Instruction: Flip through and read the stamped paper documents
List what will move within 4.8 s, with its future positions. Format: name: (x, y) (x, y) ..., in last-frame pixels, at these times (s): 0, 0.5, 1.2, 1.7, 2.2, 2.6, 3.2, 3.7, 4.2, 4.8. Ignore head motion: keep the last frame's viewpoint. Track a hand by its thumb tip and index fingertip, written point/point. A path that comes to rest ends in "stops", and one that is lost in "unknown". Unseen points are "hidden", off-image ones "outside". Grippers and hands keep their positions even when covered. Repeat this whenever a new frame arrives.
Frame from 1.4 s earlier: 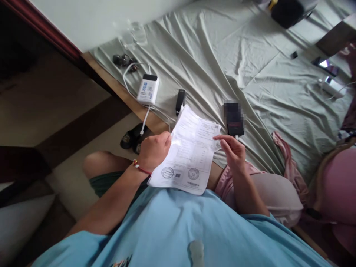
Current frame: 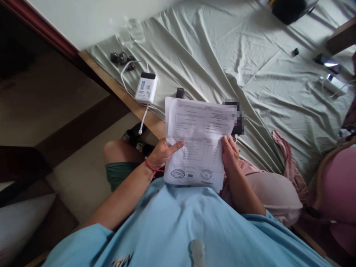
stack of printed documents: (197, 143) (201, 145) (205, 147) (204, 150) (201, 148) (201, 146) stops
stamped paper sheet: (199, 143) (201, 145) (205, 147) (204, 150) (201, 148) (201, 146) stops
left hand: (185, 142)/(186, 140) (181, 141)/(187, 138) (185, 133)/(191, 139) (182, 133)/(194, 141) (183, 124)/(189, 129) (181, 125)/(186, 128) (175, 124)/(175, 127) (173, 124)/(173, 129) (173, 123)/(173, 128) (168, 116)/(174, 117)
right hand: (223, 136)/(220, 131) (229, 137)/(220, 141) (237, 125)/(238, 106) (209, 114)/(202, 115) (219, 115)/(220, 105) (222, 125)/(225, 120) (215, 128)/(215, 132) stops

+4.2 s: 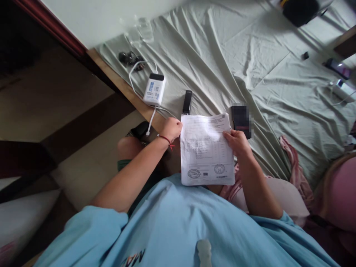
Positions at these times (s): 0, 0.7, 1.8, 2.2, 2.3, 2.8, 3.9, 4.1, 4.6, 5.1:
stack of printed documents: (206, 150) (206, 149) (204, 148) (214, 149) (215, 149) (203, 136) (210, 134) (208, 132) (207, 131) (201, 140)
stamped paper sheet: (206, 150) (206, 149) (204, 148) (214, 149) (215, 149) (203, 136) (210, 134) (208, 132) (207, 131) (201, 140)
left hand: (181, 125)/(181, 131) (177, 118)/(182, 119) (182, 117)/(191, 108) (182, 123)/(179, 118) (185, 131)/(187, 131) (181, 132)/(183, 137) (183, 143)/(179, 151) (182, 142)/(178, 150) (180, 142)/(178, 149) (181, 139)/(180, 145)
right hand: (222, 133)/(221, 136) (223, 132)/(221, 135) (221, 132)/(220, 134) (237, 139)/(232, 138) (238, 140)/(234, 139) (229, 136)/(224, 135) (230, 140)/(227, 144) (228, 137)/(228, 140) (232, 140)/(228, 140) (226, 142)/(229, 149)

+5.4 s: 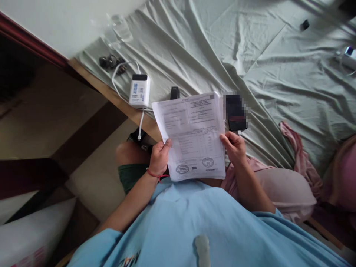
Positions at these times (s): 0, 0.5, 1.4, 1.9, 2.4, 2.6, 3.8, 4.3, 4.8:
stack of printed documents: (191, 137) (191, 140) (195, 144) (190, 151) (191, 150) (192, 149) (193, 147) (192, 145) (196, 149)
stamped paper sheet: (191, 137) (191, 140) (195, 144) (230, 111) (189, 145) (190, 147) (193, 147) (192, 145) (196, 149)
left hand: (171, 140)/(175, 141) (172, 140)/(170, 148) (176, 141)/(177, 142) (175, 138)/(178, 142) (170, 142)/(171, 147) (173, 139)/(175, 144) (175, 137)/(177, 142) (172, 135)/(177, 141) (179, 143)/(177, 152)
right hand: (220, 136)/(225, 145) (221, 135)/(224, 133) (218, 135)/(219, 137) (248, 126)/(248, 131) (220, 157)/(212, 157) (222, 161)/(215, 162) (219, 152)/(213, 153) (216, 149)/(211, 149) (216, 122)/(207, 115)

